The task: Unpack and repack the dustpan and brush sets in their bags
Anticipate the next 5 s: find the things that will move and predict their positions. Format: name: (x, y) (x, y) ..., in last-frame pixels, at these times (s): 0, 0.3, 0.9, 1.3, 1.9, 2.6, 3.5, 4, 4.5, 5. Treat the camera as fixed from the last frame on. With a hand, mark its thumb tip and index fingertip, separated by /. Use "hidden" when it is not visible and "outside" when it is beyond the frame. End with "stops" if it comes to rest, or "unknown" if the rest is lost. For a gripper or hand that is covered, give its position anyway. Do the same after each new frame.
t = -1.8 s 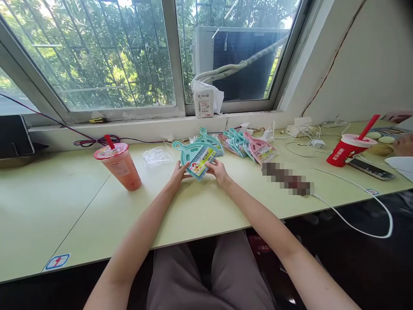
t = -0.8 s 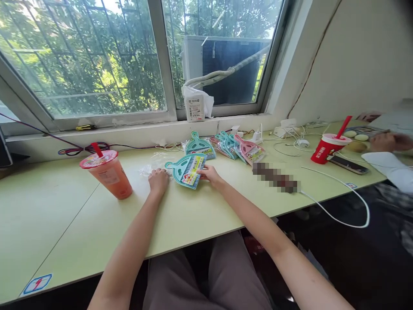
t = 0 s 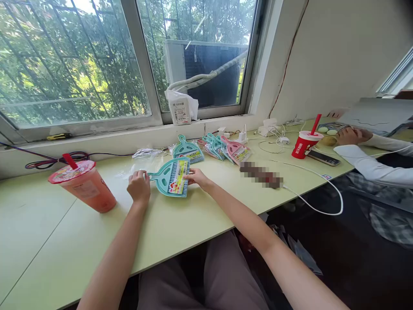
teal dustpan and brush set with label: (173, 177) (179, 171) (180, 165) (174, 168) (177, 163) (179, 164) (178, 166) (179, 163) (170, 167) (175, 167)
clear plastic bag: (137, 169) (140, 167) (154, 155) (151, 159) (155, 159) (160, 158) (164, 160) (164, 157) (159, 162) (166, 163)
left hand: (145, 174)/(146, 172) (147, 173)/(148, 171) (166, 173)/(160, 166) (162, 170)/(167, 168) (171, 172)/(168, 165) (175, 174)/(163, 162) (172, 177)/(175, 175) (172, 173)/(163, 165) (171, 172)/(170, 171) (174, 174)/(173, 172)
right hand: (180, 177)/(182, 173) (188, 172)/(188, 169) (185, 169)/(187, 166) (182, 172)/(185, 169) (183, 170)/(188, 167) (186, 169)/(189, 167) (184, 171)/(187, 168) stops

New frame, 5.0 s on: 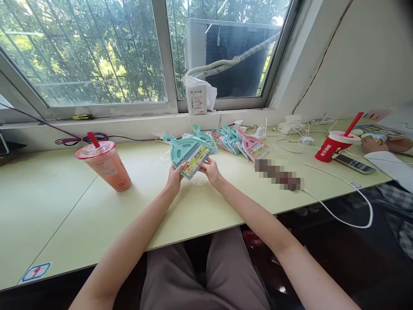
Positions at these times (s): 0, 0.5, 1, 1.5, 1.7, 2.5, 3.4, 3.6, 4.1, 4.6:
teal dustpan and brush set with label: (189, 155) (191, 153) (193, 152) (176, 148) (182, 159) (187, 164) (195, 151) (192, 150) (186, 153) (189, 154)
clear plastic bag: (182, 151) (188, 152) (191, 153) (175, 150) (181, 162) (187, 165) (195, 152) (192, 150) (186, 154) (189, 155)
left hand: (188, 162)/(186, 160) (193, 163)/(190, 159) (194, 166)/(190, 162) (174, 160)/(172, 156) (174, 167)/(175, 163) (182, 174)/(181, 168) (182, 164)/(183, 156) (183, 162)/(182, 161) (175, 162)/(175, 163) (178, 162)/(176, 166)
right hand: (196, 161)/(199, 158) (198, 159)/(201, 156) (198, 160)/(200, 158) (208, 159)/(201, 149) (201, 160)/(198, 154) (201, 158)/(200, 160) (204, 156)/(206, 156) (202, 156)/(204, 155) (197, 161)/(200, 155) (200, 159)/(201, 157)

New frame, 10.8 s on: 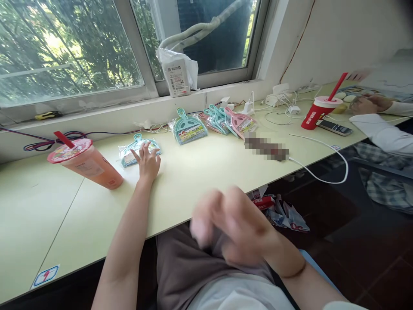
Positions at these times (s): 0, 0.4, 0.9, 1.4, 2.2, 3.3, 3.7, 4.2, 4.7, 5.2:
teal dustpan: (189, 128) (188, 128) (186, 130) (182, 140) (173, 148) (164, 144) (170, 143) (181, 146) (199, 127) (193, 131)
small teal hand brush: (188, 127) (187, 126) (185, 128) (181, 138) (172, 146) (163, 143) (170, 142) (181, 146) (198, 126) (192, 130)
colorful paper label: (191, 133) (190, 134) (188, 135) (183, 147) (176, 156) (170, 148) (181, 149) (191, 145) (206, 130) (202, 134)
clear plastic bag: (190, 130) (188, 130) (186, 132) (182, 141) (174, 149) (164, 146) (163, 143) (156, 142) (153, 119) (146, 138)
left hand: (159, 156)/(161, 151) (163, 156)/(167, 154) (163, 157)/(168, 156) (161, 150)/(158, 144) (163, 148)/(165, 149) (149, 147)/(153, 144) (156, 147)/(166, 146) (145, 148)/(156, 147) (152, 148)/(161, 147) (144, 143)/(149, 139)

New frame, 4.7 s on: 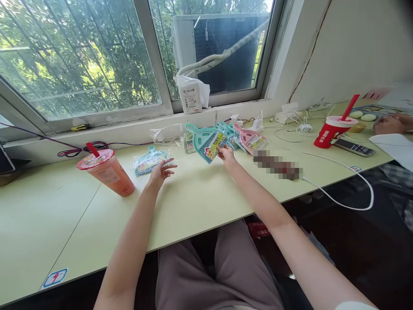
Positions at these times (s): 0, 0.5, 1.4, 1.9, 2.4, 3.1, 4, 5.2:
teal dustpan: (208, 142) (203, 145) (179, 160) (190, 158) (196, 159) (178, 165) (185, 179) (181, 169)
small teal hand brush: (207, 141) (202, 144) (180, 161) (190, 159) (195, 160) (214, 146) (219, 167) (220, 167)
colorful paper label: (215, 146) (211, 149) (215, 154) (216, 160) stops
clear plastic bag: (168, 135) (155, 154) stops
left hand: (164, 159)/(172, 159) (157, 155)/(162, 151) (165, 157)/(170, 161) (183, 161)/(181, 170) (191, 165)/(190, 168) (157, 152)/(159, 161) (171, 168)/(170, 173) (166, 160)/(166, 162)
right hand: (216, 147)/(219, 145) (213, 148)/(216, 146) (217, 151)/(217, 148) (186, 162)/(186, 153) (191, 165)/(191, 159) (212, 136)/(214, 141) (213, 159)/(219, 157) (212, 162)/(216, 158)

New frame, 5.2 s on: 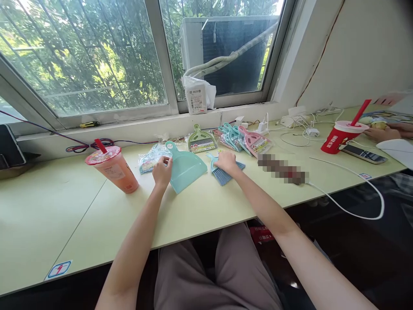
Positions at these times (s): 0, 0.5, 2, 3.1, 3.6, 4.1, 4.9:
teal dustpan: (185, 169) (197, 181) (201, 177) (186, 165) (187, 166) (185, 163) (194, 161)
small teal hand brush: (224, 168) (197, 176) (201, 175) (185, 163) (187, 164) (184, 161) (192, 159)
colorful paper label: (222, 160) (222, 160) (210, 155) (217, 164) (215, 164) (209, 174) (198, 165)
left hand: (171, 158)/(171, 161) (188, 163)/(186, 171) (190, 166)/(190, 173) (170, 157)/(176, 158) (172, 157)/(177, 158) (167, 157)/(172, 157) (188, 161)/(181, 160)
right hand: (216, 162)/(220, 159) (194, 166)/(199, 167) (214, 151)/(211, 154) (220, 160)/(218, 157) (212, 164)/(213, 160) (211, 164)/(208, 162) (208, 151)/(209, 150)

